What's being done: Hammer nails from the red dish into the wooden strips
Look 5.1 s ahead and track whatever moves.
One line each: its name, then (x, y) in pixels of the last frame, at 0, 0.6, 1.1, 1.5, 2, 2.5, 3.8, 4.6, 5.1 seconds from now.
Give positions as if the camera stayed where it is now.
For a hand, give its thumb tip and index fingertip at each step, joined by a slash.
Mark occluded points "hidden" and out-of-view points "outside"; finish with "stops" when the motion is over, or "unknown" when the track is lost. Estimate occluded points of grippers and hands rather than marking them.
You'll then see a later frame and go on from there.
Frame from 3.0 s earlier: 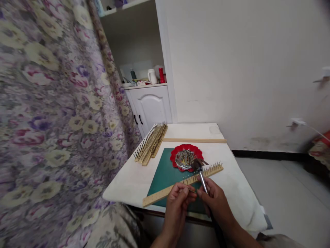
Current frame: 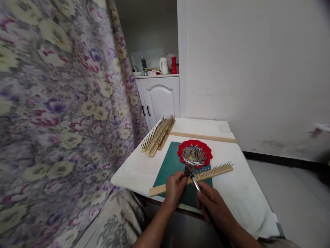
claw hammer with black grip: (200, 192) (200, 192) (213, 186) (215, 182) (218, 178) (216, 177) (214, 185) (214, 186) (207, 194)
left hand: (186, 177)/(187, 181) (186, 178)/(187, 181) (182, 185)/(184, 178) (184, 184)/(186, 179) (189, 159)/(191, 160) (194, 157)/(192, 157) (186, 173)/(184, 174) (190, 178)/(191, 178) (190, 179)/(191, 180)
right hand: (196, 190)/(192, 188) (197, 192)/(192, 187) (208, 181)/(204, 177) (212, 178)/(207, 176) (215, 174)/(210, 171) (212, 174)/(209, 173) (207, 180)/(205, 172) (208, 183)/(205, 175) (204, 195)/(198, 190)

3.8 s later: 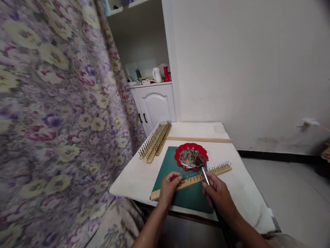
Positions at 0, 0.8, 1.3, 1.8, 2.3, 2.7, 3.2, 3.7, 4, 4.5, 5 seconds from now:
claw hammer with black grip: (209, 185) (209, 187) (202, 195) (202, 196) (202, 197) (211, 184) (210, 181) (211, 181) (211, 183) (208, 188) (209, 188)
steel nail: hidden hidden hidden hidden hidden hidden hidden hidden (196, 177) (197, 192) (181, 180)
left hand: (183, 176)/(182, 177) (187, 181)/(188, 182) (187, 182)/(189, 183) (187, 183)/(189, 184) (186, 183)/(189, 185) (183, 178)/(186, 179) (182, 160)/(184, 161) (184, 156)/(185, 158) (192, 177)/(194, 181) (197, 194)/(195, 192) (182, 181)/(183, 183)
right hand: (202, 181)/(200, 174) (202, 184)/(200, 177) (199, 196)/(195, 192) (199, 197)/(194, 193) (199, 198)/(194, 195) (206, 181)/(204, 180) (205, 178)/(203, 178) (205, 178)/(203, 177) (203, 179)/(202, 175) (201, 186)/(199, 179) (202, 185)/(200, 178)

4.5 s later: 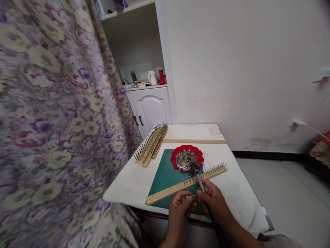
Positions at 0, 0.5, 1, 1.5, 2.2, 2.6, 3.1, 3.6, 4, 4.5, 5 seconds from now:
claw hammer with black grip: (204, 191) (205, 191) (204, 191) (194, 194) (192, 195) (191, 195) (204, 184) (209, 179) (210, 181) (208, 184) (203, 190)
steel nail: (193, 196) (178, 184) (181, 182) (182, 182) hidden hidden (182, 183) (182, 183) (182, 183) (182, 183) hidden
steel nail: hidden hidden hidden hidden hidden hidden hidden hidden hidden (181, 159) (191, 189)
left hand: (193, 197)/(191, 195) (178, 185)/(179, 186) (180, 182)/(182, 185) (180, 183)/(181, 188) (181, 184)/(180, 189) (180, 184)/(180, 190) (175, 179)/(177, 178) (190, 161)/(187, 161) (185, 160)/(184, 161) (181, 160)/(181, 161) (187, 186)/(186, 189)
right hand: (196, 189)/(195, 182) (197, 188)/(196, 181) (197, 188)/(195, 181) (190, 193)/(186, 190) (188, 194)/(184, 190) (187, 194)/(184, 192) (200, 180)/(198, 179) (205, 175)/(203, 174) (205, 176)/(203, 176) (202, 179)/(201, 177) (194, 188)/(195, 179)

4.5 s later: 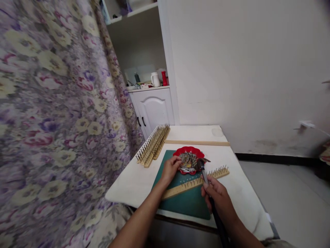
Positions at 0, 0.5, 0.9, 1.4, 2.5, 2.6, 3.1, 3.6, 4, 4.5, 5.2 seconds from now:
claw hammer with black grip: (208, 187) (203, 193) (203, 196) (205, 194) (201, 197) (201, 196) (197, 200) (193, 203) (194, 203) (200, 194) (204, 184)
steel nail: (181, 161) (190, 192) (184, 190) (179, 188) (181, 186) stops
left hand: (181, 161)/(182, 162) (186, 188)/(186, 192) (193, 209)/(194, 215) (178, 190)/(178, 193) (181, 187)/(182, 189) (181, 187)/(182, 189) (182, 188)/(183, 189) (181, 189)/(183, 190) (181, 189)/(183, 191) (180, 190)/(183, 191) (183, 158)/(183, 159)
right hand: (203, 182)/(201, 179) (194, 191)/(195, 181) (195, 199)/(195, 185) (199, 192)/(197, 182) (195, 197)/(193, 186) (195, 198)/(192, 187) (193, 198)/(189, 194) (190, 202)/(186, 199) (190, 202)/(186, 199) (196, 192)/(194, 190) (200, 179)/(198, 179)

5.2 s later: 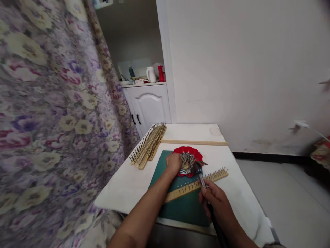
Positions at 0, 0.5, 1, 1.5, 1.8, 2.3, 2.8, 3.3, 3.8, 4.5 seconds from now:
claw hammer with black grip: (205, 189) (206, 190) (207, 192) (206, 196) (205, 197) (202, 199) (189, 208) (189, 206) (189, 207) (197, 200)
steel nail: hidden hidden (180, 159) (170, 187) (175, 189) (176, 190) (177, 192) hidden hidden (178, 190)
left hand: (181, 159)/(181, 160) (180, 162)/(182, 162) (178, 161)/(181, 161) (171, 184)/(171, 186) (173, 189)/(175, 191) (175, 190)/(177, 190) (176, 191)/(177, 194) (176, 191)/(178, 195) (176, 191)/(178, 195) (176, 192)/(177, 191)
right hand: (201, 185)/(199, 184) (201, 187)/(200, 186) (202, 187)/(200, 186) (201, 191)/(198, 188) (200, 192)/(198, 190) (197, 196)/(195, 191) (185, 207)/(181, 201) (184, 207)/(180, 201) (183, 206)/(180, 201) (193, 198)/(190, 192)

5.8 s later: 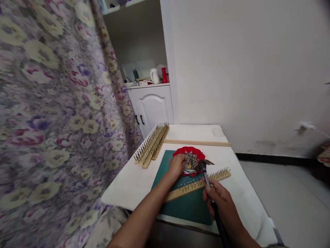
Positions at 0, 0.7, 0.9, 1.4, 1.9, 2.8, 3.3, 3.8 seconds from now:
claw hammer with black grip: (209, 188) (209, 188) (209, 190) (209, 195) (207, 196) (195, 209) stops
steel nail: hidden hidden (184, 158) (173, 180) (179, 190) (180, 192) stops
left hand: (184, 163)/(187, 163) (183, 162)/(185, 163) (182, 162)/(184, 163) (173, 178)/(172, 178) (178, 191)/(179, 194) stops
right hand: (205, 184)/(203, 182) (204, 184)/(202, 182) (204, 185)/(202, 184) (203, 187)/(202, 185) (202, 190)/(200, 188) (191, 208)/(186, 204) stops

